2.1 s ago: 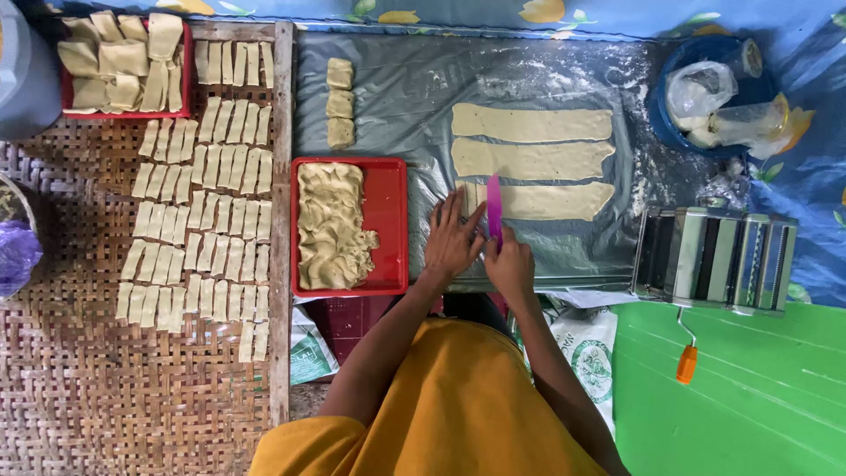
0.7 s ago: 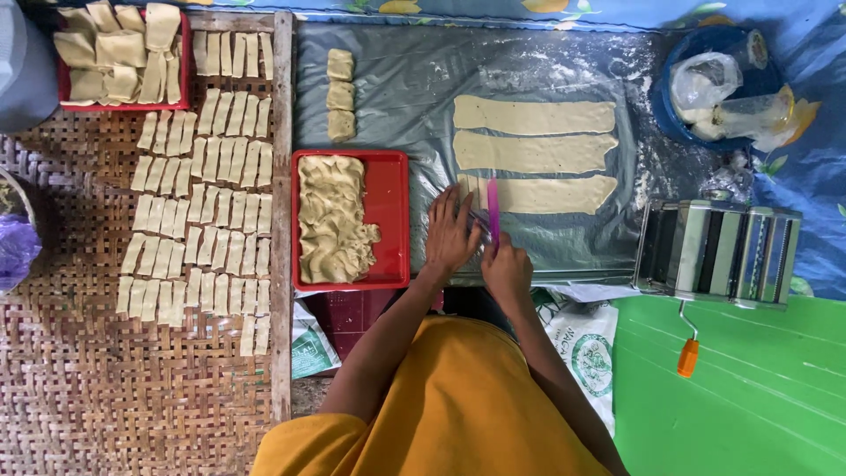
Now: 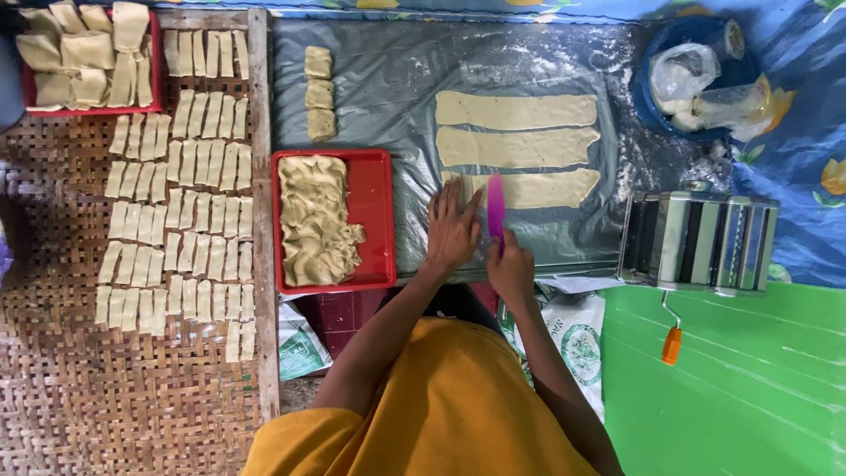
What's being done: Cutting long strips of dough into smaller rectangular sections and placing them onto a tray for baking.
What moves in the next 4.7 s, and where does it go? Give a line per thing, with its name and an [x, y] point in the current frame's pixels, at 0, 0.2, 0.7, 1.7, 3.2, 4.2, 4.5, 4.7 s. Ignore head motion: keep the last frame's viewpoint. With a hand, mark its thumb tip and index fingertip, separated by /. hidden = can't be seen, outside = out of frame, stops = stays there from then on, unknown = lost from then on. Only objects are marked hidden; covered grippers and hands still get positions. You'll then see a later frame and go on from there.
pink plastic knife: [496, 209] [490, 195] [487, 194] [498, 227] [495, 205] [507, 198] stops
left hand: [477, 218]/[481, 191] [478, 219]/[481, 190] [484, 220]/[486, 192] [480, 219]/[483, 192] [493, 219]/[490, 191] [504, 230]/[497, 196] stops
right hand: [494, 242]/[497, 233] [493, 227]/[493, 222] [486, 230]/[489, 224] [501, 257]/[501, 255] [495, 236]/[497, 231] [507, 228]/[510, 225] stops

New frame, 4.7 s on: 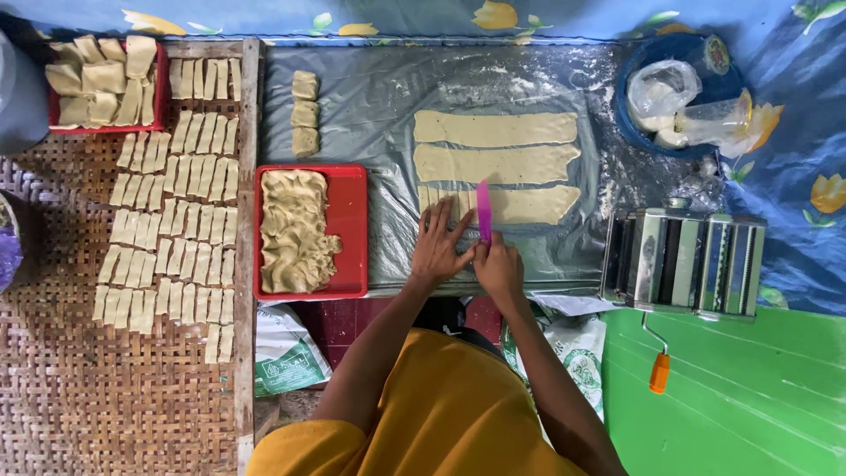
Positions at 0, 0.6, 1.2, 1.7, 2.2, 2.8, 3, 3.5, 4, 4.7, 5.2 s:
pink plastic knife: [484, 213] [483, 214] [482, 211] [485, 230] [485, 206] [496, 210] [496, 211] [493, 209] [493, 209] [518, 238] [511, 214]
left hand: [478, 245]/[473, 213] [477, 246]/[472, 214] [476, 247]/[473, 212] [477, 244]/[470, 212] [475, 245]/[472, 211] [476, 242]/[471, 213] [475, 242]/[471, 212] [475, 242]/[470, 212] [468, 240]/[466, 214] [505, 250]/[505, 216] [504, 255]/[503, 217]
right hand: [484, 243]/[487, 242] [484, 244]/[487, 242] [478, 243]/[487, 243] [482, 263]/[487, 260] [483, 237]/[490, 237] [498, 241]/[501, 241] [497, 242]/[501, 240] [491, 242]/[497, 240] [490, 242]/[497, 241] [516, 269]/[518, 268] [511, 248]/[514, 245]

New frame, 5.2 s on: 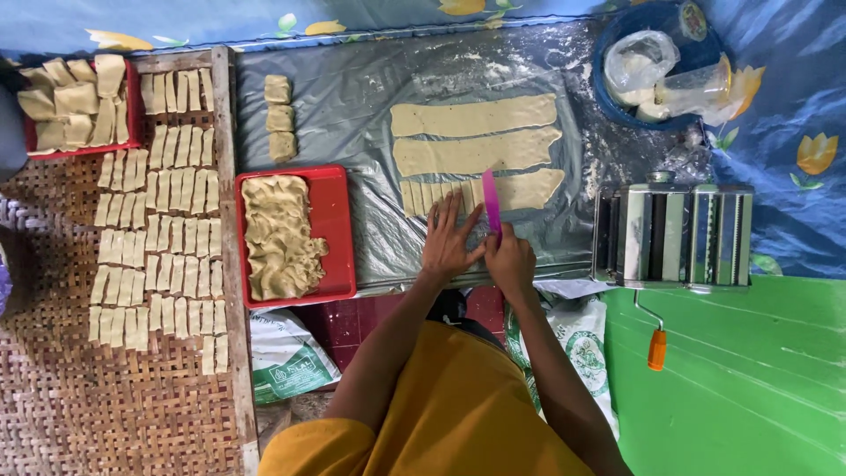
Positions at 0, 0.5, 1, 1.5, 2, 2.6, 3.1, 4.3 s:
pink plastic knife: [492, 202] [490, 202] [489, 203] [490, 205] [497, 235] [500, 199] [499, 199] [505, 238]
left hand: [487, 244]/[483, 206] [487, 244]/[481, 208] [488, 247]/[481, 210] [486, 247]/[481, 212] [482, 226]/[489, 204] [492, 231]/[495, 203] stops
right hand: [495, 236]/[497, 233] [490, 234]/[494, 231] [486, 237]/[494, 233] [489, 233]/[494, 234] [499, 267]/[506, 264] [500, 232]/[506, 228] [499, 232]/[505, 228] [508, 270]/[513, 270]

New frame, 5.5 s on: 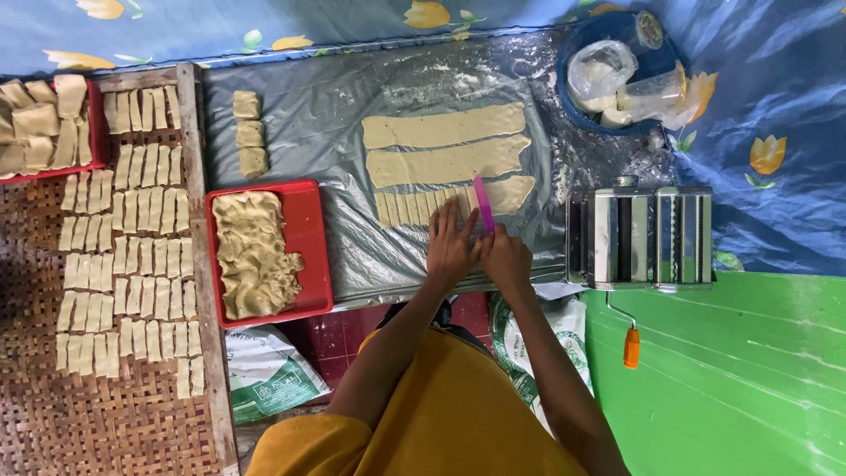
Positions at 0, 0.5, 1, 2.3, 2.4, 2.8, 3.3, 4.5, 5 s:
pink plastic knife: [484, 206] [494, 237] [485, 204] [495, 201] [495, 202] [496, 208] [508, 242] [506, 202] [503, 205]
right hand: [489, 238]/[494, 234] [498, 268]/[504, 270] [488, 235]/[493, 234] [501, 226]/[503, 230] [500, 228]/[504, 231] [500, 237]/[505, 234] [512, 269]/[518, 268] [513, 231]/[515, 229] [511, 234]/[512, 230]

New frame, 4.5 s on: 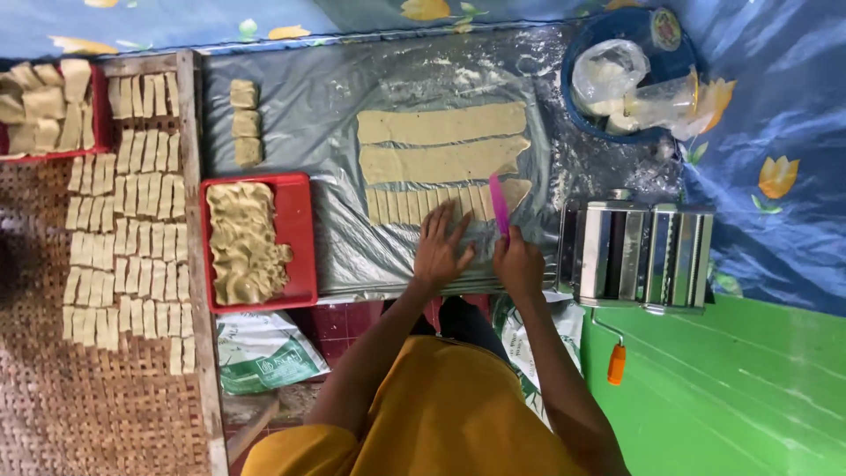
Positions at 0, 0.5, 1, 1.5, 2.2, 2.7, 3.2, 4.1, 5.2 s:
pink plastic knife: [500, 208] [496, 211] [495, 216] [511, 250] [507, 208] [508, 208] [510, 217] [529, 255] [518, 204]
left hand: [474, 244]/[471, 216] [471, 247]/[467, 218] [467, 251]/[463, 222] [462, 247]/[461, 224] [493, 241]/[499, 217] [494, 242]/[498, 218] [495, 242]/[498, 219] [502, 229]/[503, 214] [509, 236]/[510, 213]
right hand: [504, 238]/[507, 236] [502, 242]/[504, 238] [498, 248]/[503, 246] [517, 285]/[523, 277] [510, 240]/[513, 241] [510, 238]/[515, 238] [516, 247]/[517, 249] [528, 292]/[526, 284] [523, 238]/[525, 237]

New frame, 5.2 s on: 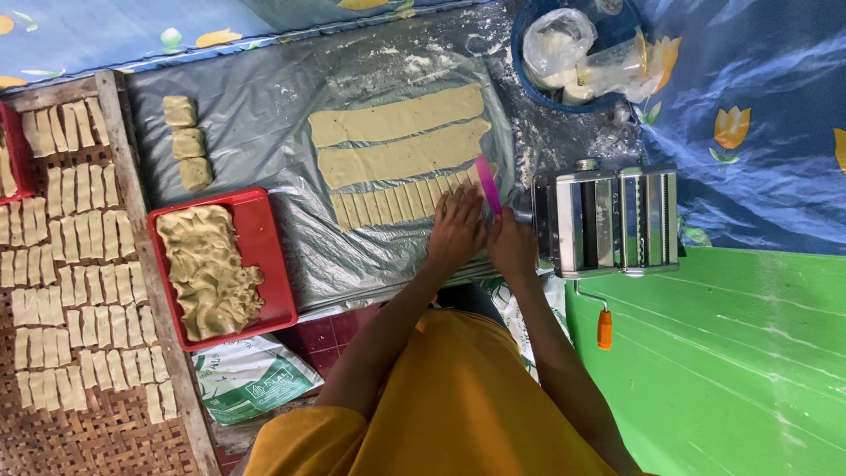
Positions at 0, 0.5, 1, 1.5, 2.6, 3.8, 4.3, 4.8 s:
pink plastic knife: [488, 186] [487, 186] [494, 187] [519, 202] [448, 218] [347, 179] [346, 182] [351, 188]
small dough scrap: hidden [499, 177] [499, 177] [499, 177] [245, 262] [213, 274] hidden hidden
left hand: [484, 220]/[482, 196] [487, 223]/[483, 200] [484, 220]/[478, 198] [481, 199]/[486, 184] [255, 258]/[247, 254] [247, 277]/[242, 269] [322, 201]/[327, 190] [345, 193]/[340, 174]
right hand: [498, 219]/[499, 219] [493, 221]/[499, 220] [497, 221]/[501, 223] [518, 234]/[519, 226] [459, 252]/[453, 258] [355, 203]/[366, 202] [355, 211]/[364, 209] [358, 221]/[370, 219]

